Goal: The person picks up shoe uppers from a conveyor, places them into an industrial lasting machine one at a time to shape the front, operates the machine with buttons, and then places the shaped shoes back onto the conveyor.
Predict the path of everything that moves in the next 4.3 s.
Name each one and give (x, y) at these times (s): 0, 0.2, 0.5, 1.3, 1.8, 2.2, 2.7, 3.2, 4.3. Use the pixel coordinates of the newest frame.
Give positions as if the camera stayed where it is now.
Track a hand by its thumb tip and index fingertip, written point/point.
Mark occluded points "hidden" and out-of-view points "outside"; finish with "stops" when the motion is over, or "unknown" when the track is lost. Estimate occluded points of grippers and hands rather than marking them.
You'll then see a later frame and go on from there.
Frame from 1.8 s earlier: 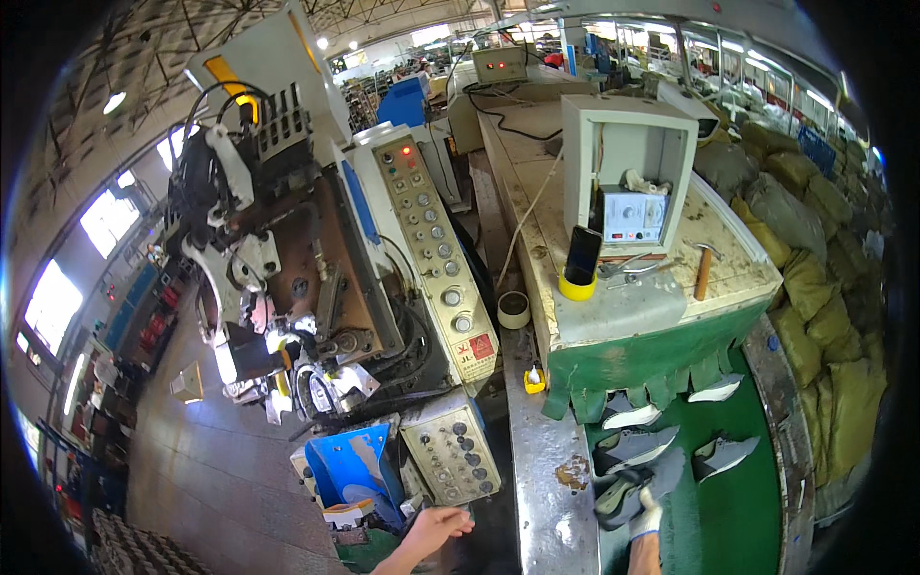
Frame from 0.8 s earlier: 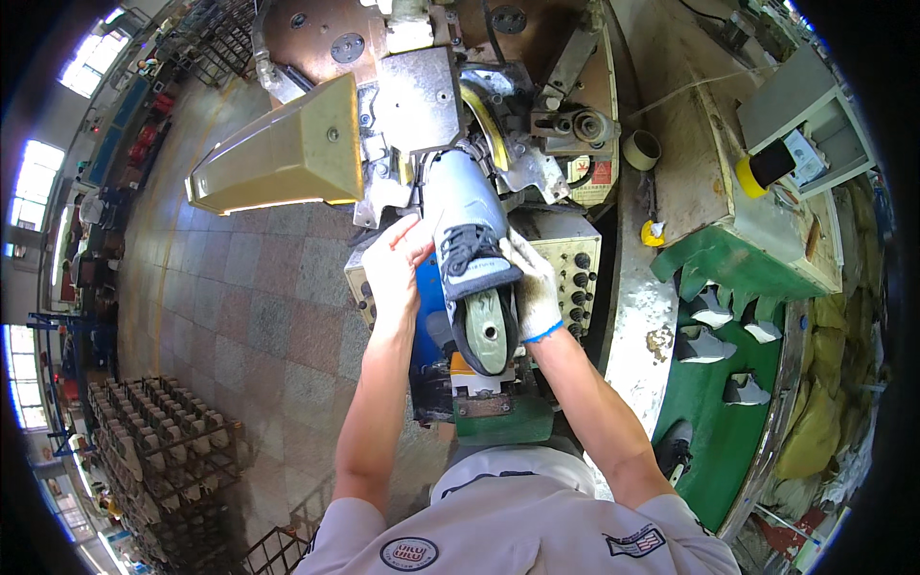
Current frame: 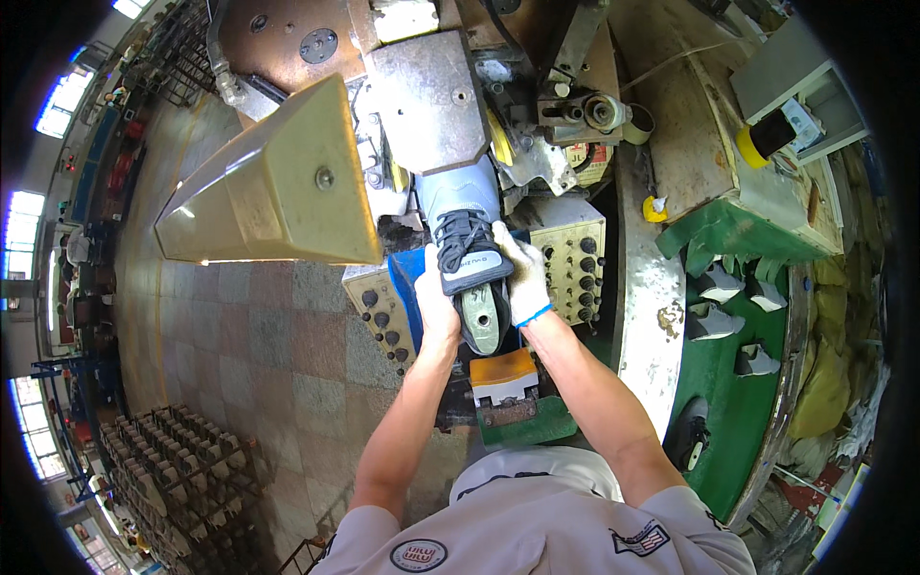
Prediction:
grey shoe on a last: hidden hidden hidden (389, 393) (701, 403) (707, 411) stops
grey shoe on a last: (467, 247) (471, 250) (466, 268) (466, 268) (466, 268) (484, 280) (533, 320) hidden hidden
grey shoe on a last: (713, 323) (713, 323) (713, 323) (713, 323) (713, 323) (712, 334) (704, 356) (551, 314) (506, 272)
left hand: (428, 250)/(461, 248) (430, 249)/(461, 247) (450, 306)/(429, 300) (400, 463)/(397, 421) (463, 311)/(433, 297) (479, 313)/(451, 291) (478, 348)/(471, 354) (513, 296)/(512, 288) (469, 264)/(498, 262)
right hand: (498, 226)/(485, 236) (500, 224)/(486, 235) (572, 257)/(547, 241) (589, 377)/(542, 344) (722, 360)/(709, 364) (715, 328)/(718, 356) (727, 365)/(707, 349) (588, 302)/(571, 285) (530, 246)/(518, 253)

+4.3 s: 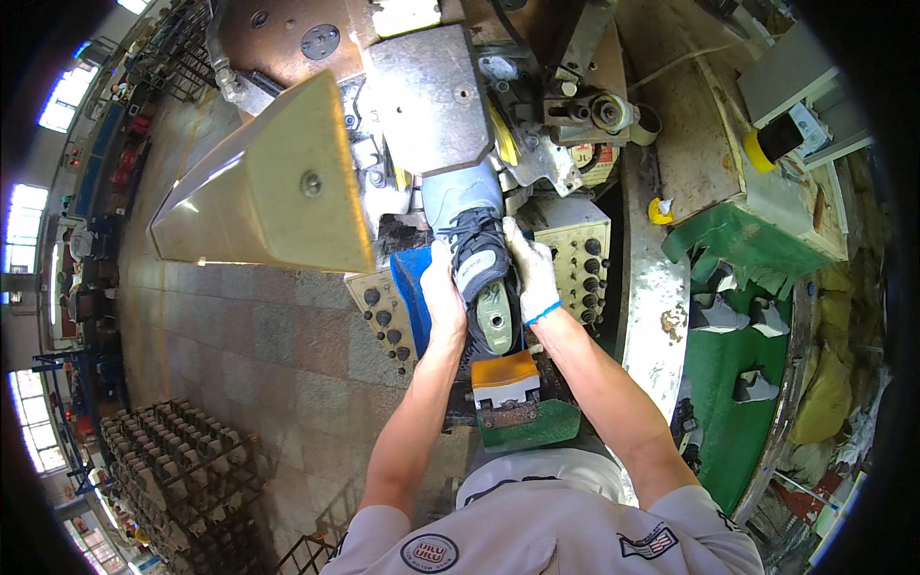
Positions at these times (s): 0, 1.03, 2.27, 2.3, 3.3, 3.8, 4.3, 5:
grey shoe on a last: hidden (460, 367) (704, 445) stops
grey shoe on a last: (476, 256) (487, 236) hidden hidden hidden hidden hidden (447, 414)
grey shoe on a last: (755, 387) (755, 387) (753, 401) (755, 410) (573, 335) (474, 253) (463, 253) (468, 275)
left hand: (431, 244)/(467, 242) (457, 376)/(439, 359) (454, 263)/(425, 251) (454, 257)/(427, 246) (504, 301)/(496, 289) (420, 260)/(423, 242) (420, 252)/(452, 249) (469, 385)/(461, 376)
right hand: (507, 224)/(491, 232) (648, 322)/(629, 310) (742, 404)/(738, 417) (745, 405)/(741, 416) (594, 317)/(569, 298) (510, 233)/(488, 216) (499, 235)/(479, 239) (641, 316)/(616, 298)

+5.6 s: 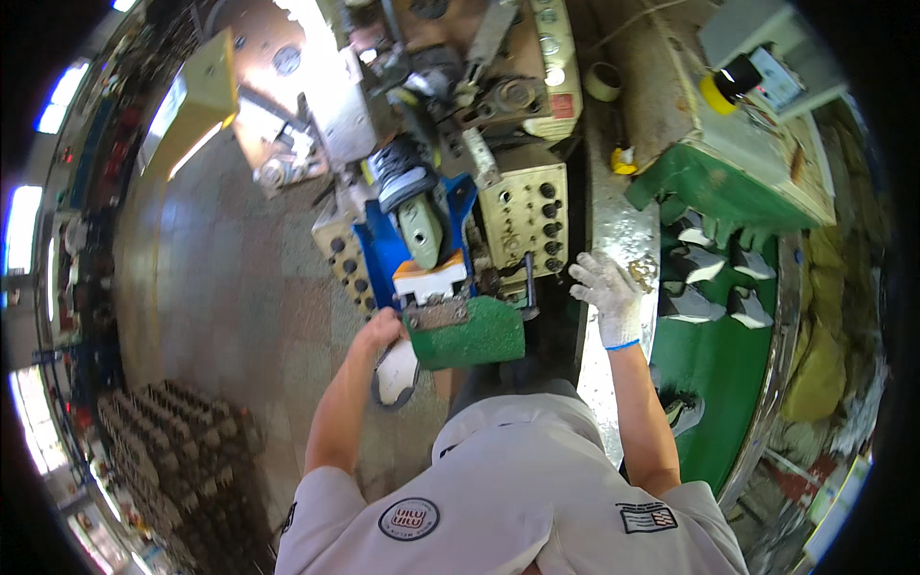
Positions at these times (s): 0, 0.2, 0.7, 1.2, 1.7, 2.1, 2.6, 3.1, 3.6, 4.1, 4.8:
grey shoe on a last: (397, 371) (407, 359) (328, 379) (686, 344) (684, 420) (684, 420) hidden hidden hidden hidden hidden
grey shoe on a last: (407, 194) (407, 194) (407, 194) (407, 194) (407, 194) hidden hidden hidden hidden hidden (383, 336)
grey shoe on a last: (691, 305) (691, 305) (691, 305) (691, 305) (683, 311) (632, 322) (445, 229) (408, 188) (414, 194) (423, 187) (423, 187)
left hand: (407, 334)/(407, 326) (392, 365)/(390, 345) (300, 414)/(261, 370) (417, 214)/(389, 177) (343, 295)/(330, 291) (561, 252)/(557, 237) (394, 216)/(386, 200) (372, 189)/(404, 187) (384, 195)/(412, 191) (438, 279)/(409, 264) (373, 370)/(359, 344)
right hand: (612, 266)/(596, 252) (609, 266)/(591, 252) (434, 444)/(419, 325) (685, 367)/(713, 372) (682, 304)/(682, 307) (643, 312)/(627, 299) (476, 200)/(465, 187) (436, 158)/(430, 155) (439, 160)/(428, 175) (565, 207)/(535, 192) (509, 292)/(496, 254)

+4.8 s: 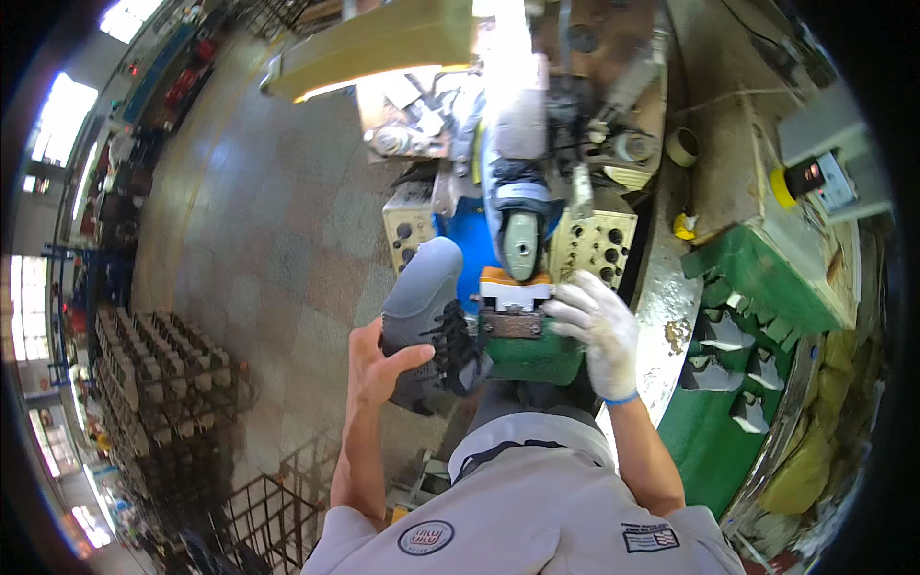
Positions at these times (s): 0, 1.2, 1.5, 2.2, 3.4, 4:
grey shoe on a last: (428, 323) (707, 452) hidden hidden hidden hidden
grey shoe on a last: (517, 194) (465, 196) hidden hidden (486, 294) (445, 336)
grey shoe on a last: (709, 375) (696, 368) (605, 310) (517, 213) stops
left hand: (433, 350)/(420, 321) (454, 254)/(437, 238) (584, 254)/(585, 243) (484, 181)/(474, 165) (486, 310)/(466, 297) (456, 353)/(432, 324)
right hand: (596, 312)/(583, 276) (716, 385)/(706, 369) (642, 302)/(623, 291) (556, 187)/(548, 181) (650, 277)/(628, 254) (632, 320)/(622, 302)

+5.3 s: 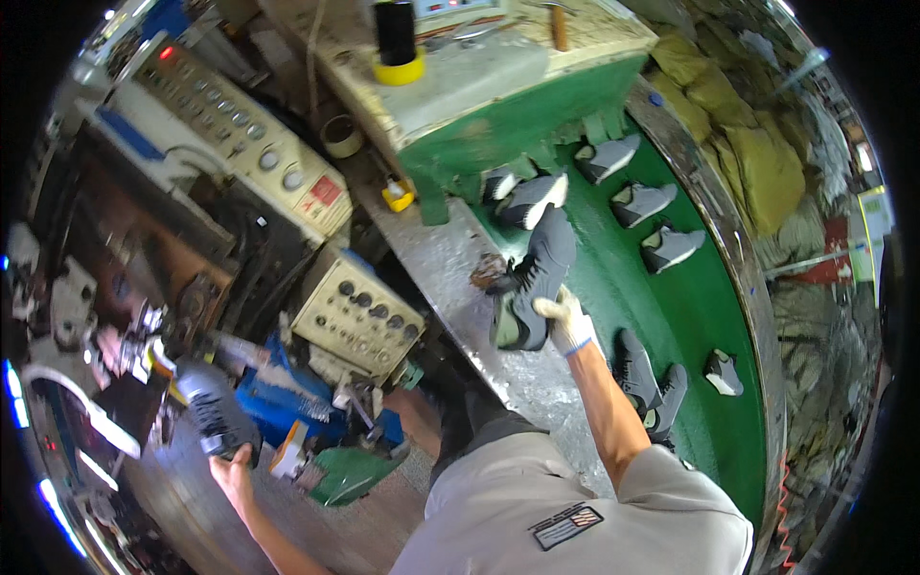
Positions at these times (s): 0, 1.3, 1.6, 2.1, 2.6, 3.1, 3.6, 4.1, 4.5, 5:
grey shoe on a last: (216, 410) hidden hidden hidden hidden (286, 499) (610, 326) (627, 318) stops
grey shoe on a last: (671, 247) (671, 247) (671, 247) (671, 247) (671, 247) (671, 247) (671, 247) (685, 264) (633, 268) (301, 403)
grey shoe on a last: (533, 280) (229, 396) (228, 397) (235, 394) (248, 410) (248, 410) (248, 410) (248, 410) (248, 410) hidden
left hand: (246, 450)/(233, 441) (224, 398)/(235, 382) (223, 398)/(234, 382) (233, 397)/(249, 376) (370, 431)/(352, 422) (274, 534)/(268, 499) (231, 413)/(226, 413) (241, 358)/(239, 365) (251, 458)/(254, 465) (272, 388)/(277, 379)
right hand: (538, 303)/(535, 278) (237, 362)/(237, 362) (239, 358)/(240, 361) (240, 356)/(249, 371) (377, 344)/(374, 337) (306, 418)/(291, 406) (611, 279)/(612, 294) (672, 263)/(675, 274) (645, 289)/(616, 265) (338, 359)/(325, 365)

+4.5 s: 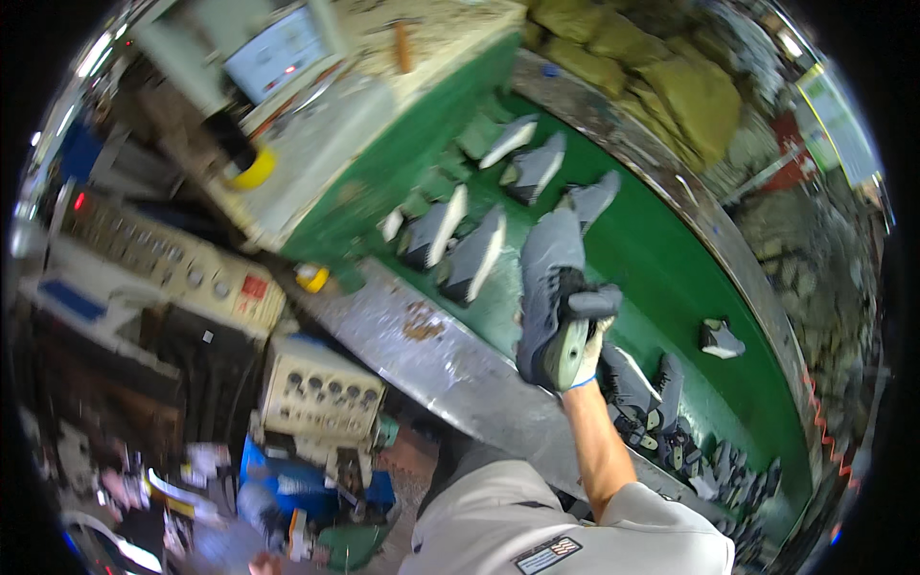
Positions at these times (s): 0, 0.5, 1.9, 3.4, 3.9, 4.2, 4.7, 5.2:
grey shoe on a last: (558, 299) (283, 490) (240, 472) (243, 513) (243, 513) (242, 517) hidden hidden
grey shoe on a last: (259, 506) hidden hidden (371, 460) (541, 320) stops
grey shoe on a last: (471, 256) (471, 256) (471, 256) (471, 256) (471, 256) (491, 282) (319, 456) (241, 496)
left hand: (262, 543)/(267, 548) (251, 487)/(254, 476) (231, 490)/(234, 470) (258, 549)/(254, 544) (244, 503)/(252, 530) (268, 550)/(264, 550) (270, 466)/(277, 454) (233, 511)/(223, 503)
right hand: (589, 304)/(550, 287) (297, 451)/(290, 457) (227, 454)/(234, 458) (340, 424)/(332, 427) (505, 272)/(532, 266) (492, 282)/(490, 281) (332, 421)/(325, 424) (232, 474)/(228, 469)

